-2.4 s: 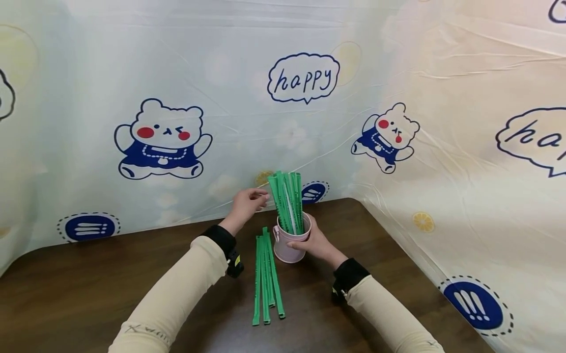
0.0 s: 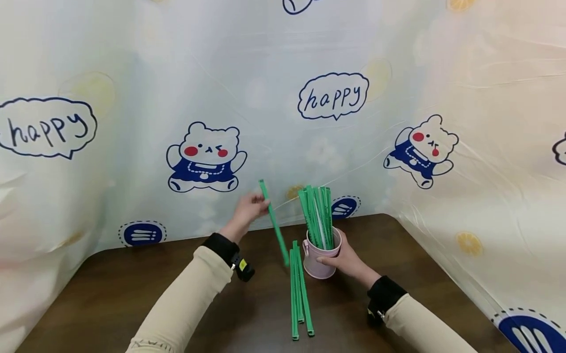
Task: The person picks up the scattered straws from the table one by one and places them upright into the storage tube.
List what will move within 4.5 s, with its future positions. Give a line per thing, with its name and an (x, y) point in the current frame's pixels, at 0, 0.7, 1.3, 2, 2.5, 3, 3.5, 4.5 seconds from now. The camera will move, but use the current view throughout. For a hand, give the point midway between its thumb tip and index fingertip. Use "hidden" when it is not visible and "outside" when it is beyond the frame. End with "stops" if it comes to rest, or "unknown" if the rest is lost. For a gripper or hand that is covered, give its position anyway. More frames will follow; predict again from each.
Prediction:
green wrapped straw: (275, 223) (307, 209) (308, 225) hidden hidden hidden hidden hidden
green wrapped straw: (294, 293) (294, 293) (294, 293) (294, 293) (294, 293) (293, 292) (278, 290) (299, 191)
left hand: (262, 203) (294, 190) (297, 215) (291, 212) (282, 259) (281, 263) (277, 261) (281, 166)

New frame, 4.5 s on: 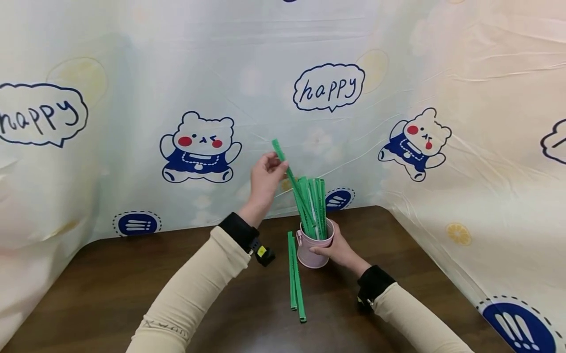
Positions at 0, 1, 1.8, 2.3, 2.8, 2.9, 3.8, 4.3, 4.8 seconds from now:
green wrapped straw: (293, 183) (302, 216) hidden hidden hidden hidden hidden hidden hidden
green wrapped straw: (292, 271) (292, 271) (292, 271) (292, 271) (278, 270) (272, 269) (265, 203) (295, 184) (303, 213)
left hand: (276, 158) (291, 206) (278, 235) (279, 249) (275, 250) (272, 250) (254, 186) (284, 171) (293, 209)

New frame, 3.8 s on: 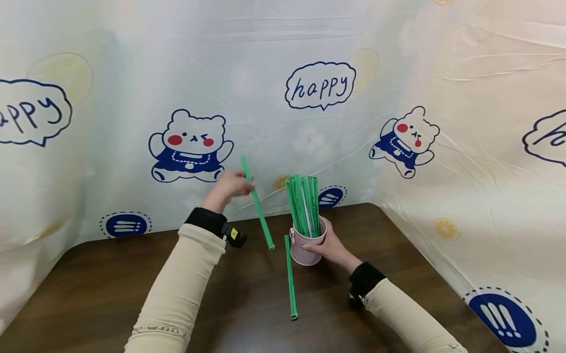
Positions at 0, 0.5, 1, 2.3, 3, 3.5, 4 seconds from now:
green wrapped straw: (257, 202) (287, 183) (296, 212) hidden hidden hidden hidden
green wrapped straw: (290, 277) (290, 277) (290, 277) (290, 277) (269, 275) (251, 248) hidden
left hand: (247, 184) (277, 170) (286, 207) (277, 237) (269, 248) (250, 218) unknown

